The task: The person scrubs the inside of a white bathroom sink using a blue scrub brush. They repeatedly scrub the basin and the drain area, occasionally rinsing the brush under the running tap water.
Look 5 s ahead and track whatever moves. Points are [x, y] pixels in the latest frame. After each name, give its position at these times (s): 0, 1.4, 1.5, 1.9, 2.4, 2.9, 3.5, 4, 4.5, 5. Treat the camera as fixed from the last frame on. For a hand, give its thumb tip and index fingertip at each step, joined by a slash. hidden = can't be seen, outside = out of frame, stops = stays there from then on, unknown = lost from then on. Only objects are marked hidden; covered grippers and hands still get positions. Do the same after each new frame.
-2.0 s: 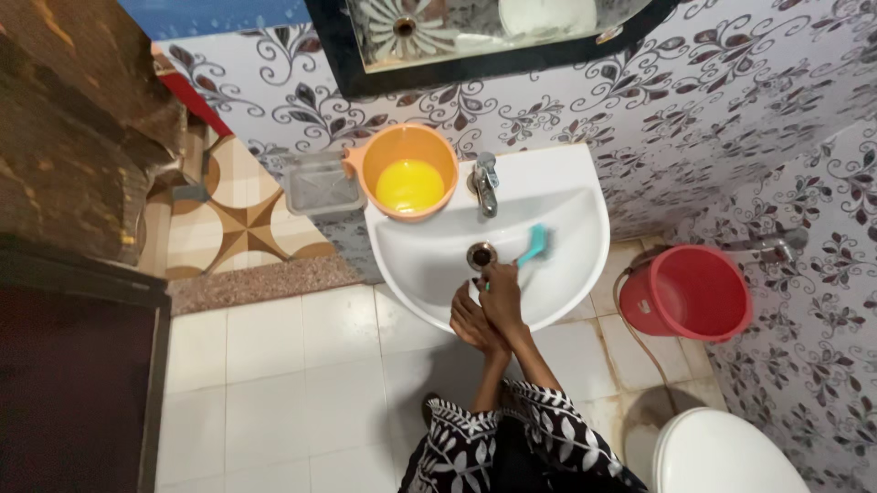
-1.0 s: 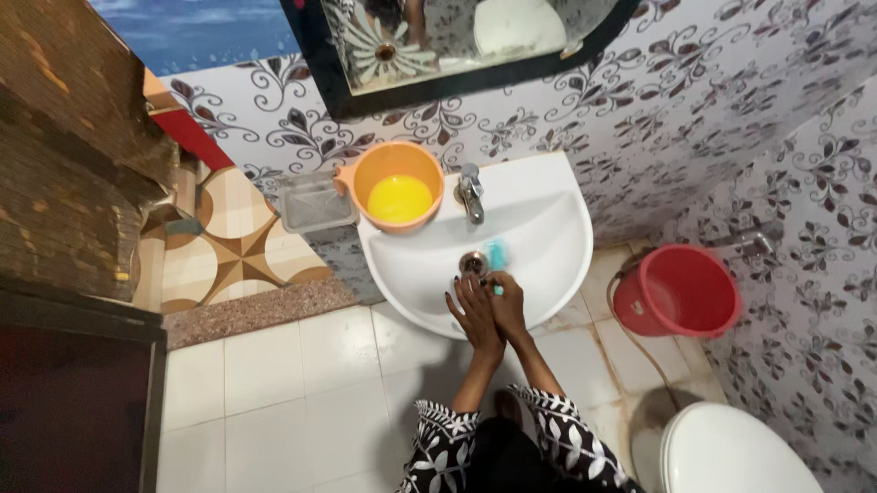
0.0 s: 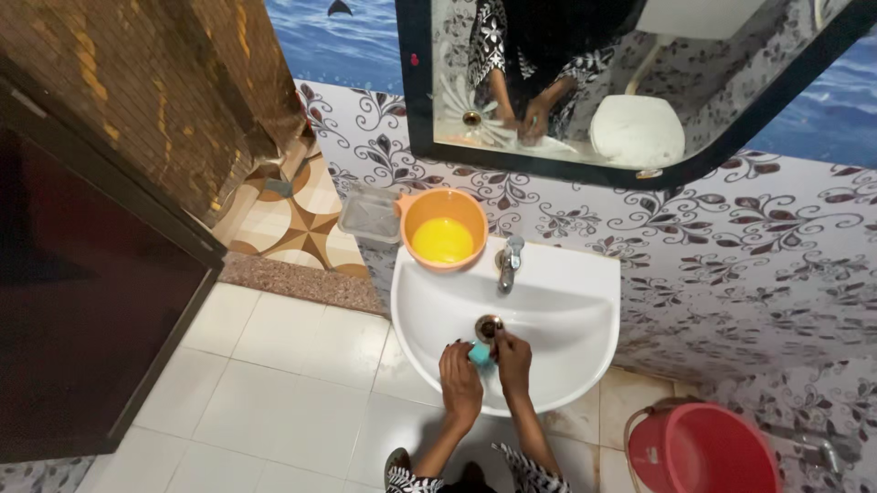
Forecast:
teal scrub brush: [482, 353] [454, 336] [472, 315] [484, 324] [481, 332] [481, 318] [493, 327] [490, 342] [478, 356] [475, 352]
right hand: [501, 331]/[492, 352] [514, 326]/[503, 350] [515, 321]/[502, 341] [514, 335]/[503, 356] [492, 333]/[491, 335] [497, 319]/[494, 340] [488, 343]/[485, 355] [484, 352]/[483, 353] [489, 337]/[485, 351] [508, 327]/[495, 345]

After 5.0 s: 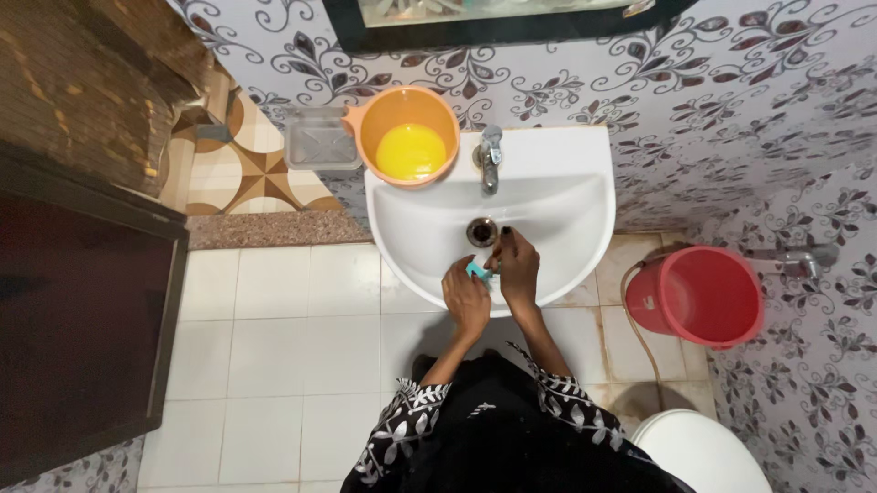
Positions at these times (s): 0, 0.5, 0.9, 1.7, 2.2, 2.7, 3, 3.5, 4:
teal scrub brush: [480, 271] [480, 233] [487, 250] [430, 259] [416, 225] [408, 219] [451, 240] [519, 274] hidden
left hand: [475, 277]/[470, 258] [476, 278]/[476, 260] [472, 277]/[470, 254] [466, 267]/[465, 245] [475, 244]/[460, 251] [478, 228]/[463, 236] [481, 262]/[472, 244] [451, 252]/[477, 256] [476, 249]/[495, 253]
right hand: [508, 238]/[498, 259] [493, 230]/[485, 229] [514, 242]/[504, 266] [491, 239]/[491, 270] [483, 240]/[471, 251] [489, 232]/[473, 234] [470, 255]/[477, 274] [453, 264]/[462, 270] [479, 260]/[490, 275]

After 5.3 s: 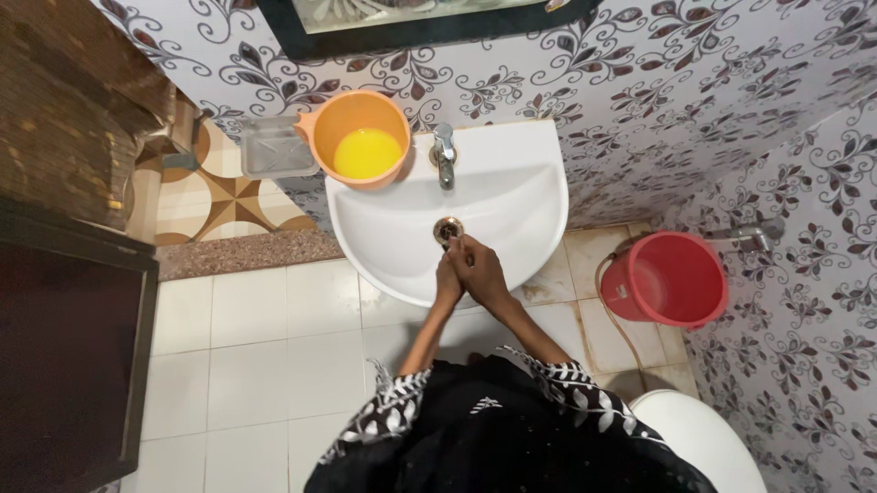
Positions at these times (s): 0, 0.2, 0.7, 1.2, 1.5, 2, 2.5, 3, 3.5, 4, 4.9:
teal scrub brush: hidden [405, 261] [394, 258] [390, 253] [388, 251] [402, 261] hidden hidden hidden hidden [443, 238]
left hand: [463, 242]/[467, 252] [456, 251]/[452, 261] [449, 245]/[442, 241] [438, 242]/[437, 251] [435, 234]/[439, 255] [459, 244]/[448, 255] [422, 233]/[427, 246] [437, 241]/[436, 242] [454, 245]/[449, 246] [436, 243]/[448, 256] [457, 241]/[457, 249]
right hand: [452, 246]/[463, 261] [456, 240]/[447, 239] [436, 236]/[436, 240] [421, 238]/[427, 253] [426, 248]/[429, 250] [454, 237]/[445, 238] [406, 242]/[422, 253] [422, 251]/[435, 259] [438, 253]/[453, 257] [425, 254]/[442, 261] [452, 237]/[449, 242]

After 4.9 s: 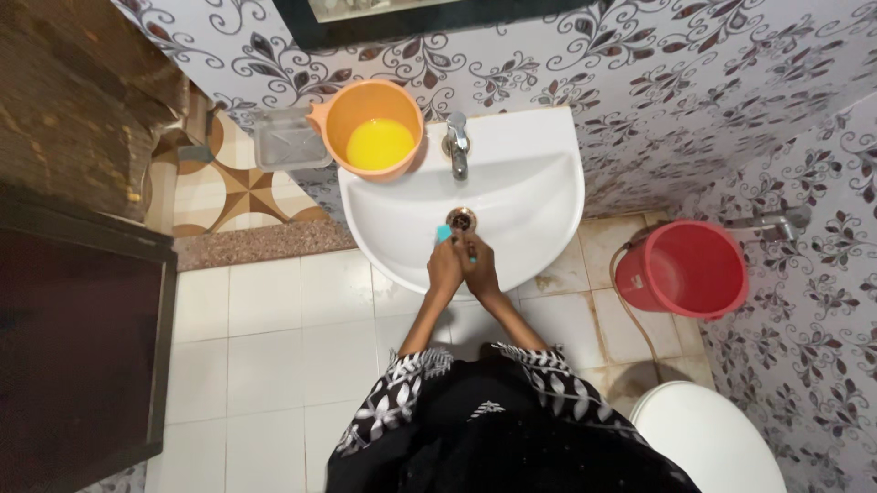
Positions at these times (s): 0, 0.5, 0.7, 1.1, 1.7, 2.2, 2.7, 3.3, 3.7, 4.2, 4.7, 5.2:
left hand: [461, 240]/[461, 247] [464, 236]/[461, 245] [464, 247]/[471, 264] [470, 253]/[477, 271] [456, 232]/[460, 254] [455, 231]/[459, 248] [462, 238]/[459, 246] [449, 240]/[456, 258] [460, 229]/[459, 247] [460, 223]/[456, 237] [448, 232]/[457, 253] [474, 235]/[475, 237]
right hand: [457, 236]/[453, 242] [461, 228]/[463, 238] [461, 249]/[464, 258] [467, 256]/[475, 271] [450, 232]/[458, 246] [450, 230]/[456, 240] [463, 231]/[460, 227] [447, 243]/[447, 243] [451, 230]/[456, 238] [451, 224]/[454, 230] [442, 238]/[451, 241] [474, 230]/[477, 246]

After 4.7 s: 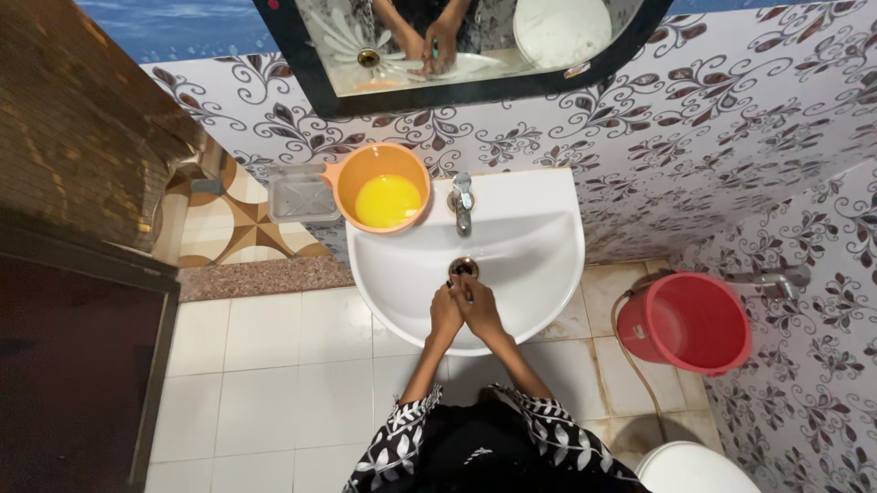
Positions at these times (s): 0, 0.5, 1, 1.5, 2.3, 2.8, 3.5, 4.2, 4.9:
teal scrub brush: hidden [462, 279] [465, 296] [464, 301] [461, 312] [450, 303] [467, 309] [520, 309] [542, 277]
left hand: [456, 278]/[464, 299] [482, 282]/[482, 283] [462, 295]/[469, 311] [463, 302]/[469, 318] [480, 319]/[475, 295] [473, 317]/[466, 293] [475, 319]/[482, 290] [460, 290]/[469, 285] [480, 304]/[492, 292]
right hand: [450, 285]/[459, 288] [482, 278]/[484, 293] [460, 309]/[461, 300] [459, 315]/[462, 311] [489, 287]/[483, 302] [473, 304]/[460, 299] [471, 311]/[461, 303] [462, 303]/[467, 306] [488, 317]/[487, 311]

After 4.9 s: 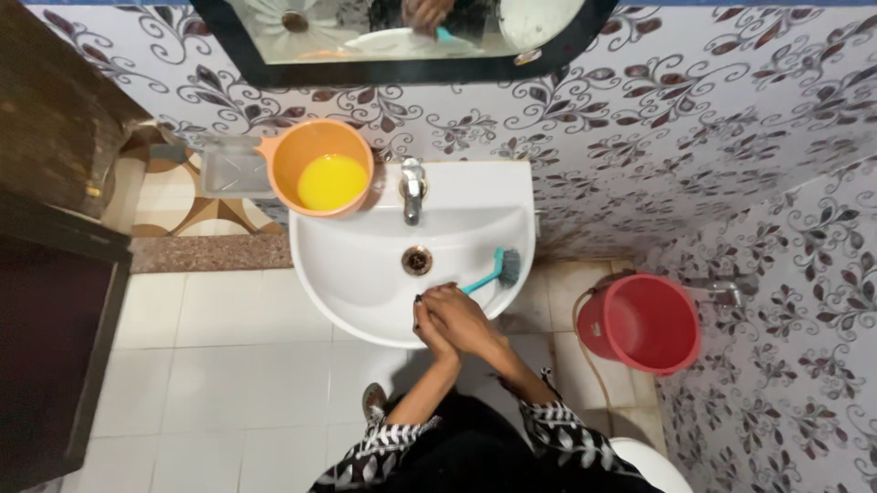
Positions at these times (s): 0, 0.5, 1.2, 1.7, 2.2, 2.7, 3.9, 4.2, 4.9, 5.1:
teal scrub brush: [486, 278] [486, 263] [415, 309] [354, 282] [331, 260] [336, 283] [429, 294] [429, 298] [430, 323] [432, 320]
left hand: [424, 302]/[438, 289] [429, 279]/[435, 265] [450, 309]/[436, 304] [420, 314]/[403, 300] [379, 300]/[366, 284] [393, 290]/[376, 278] [446, 307]/[439, 300] stops
right hand: [426, 317]/[425, 310] [437, 291]/[439, 289] [436, 315]/[434, 307] [418, 315]/[410, 304] [372, 293]/[386, 283] [375, 293]/[386, 282] [437, 317]/[431, 310] [438, 322]/[434, 312] [438, 327]/[430, 318] [437, 319]/[430, 313]

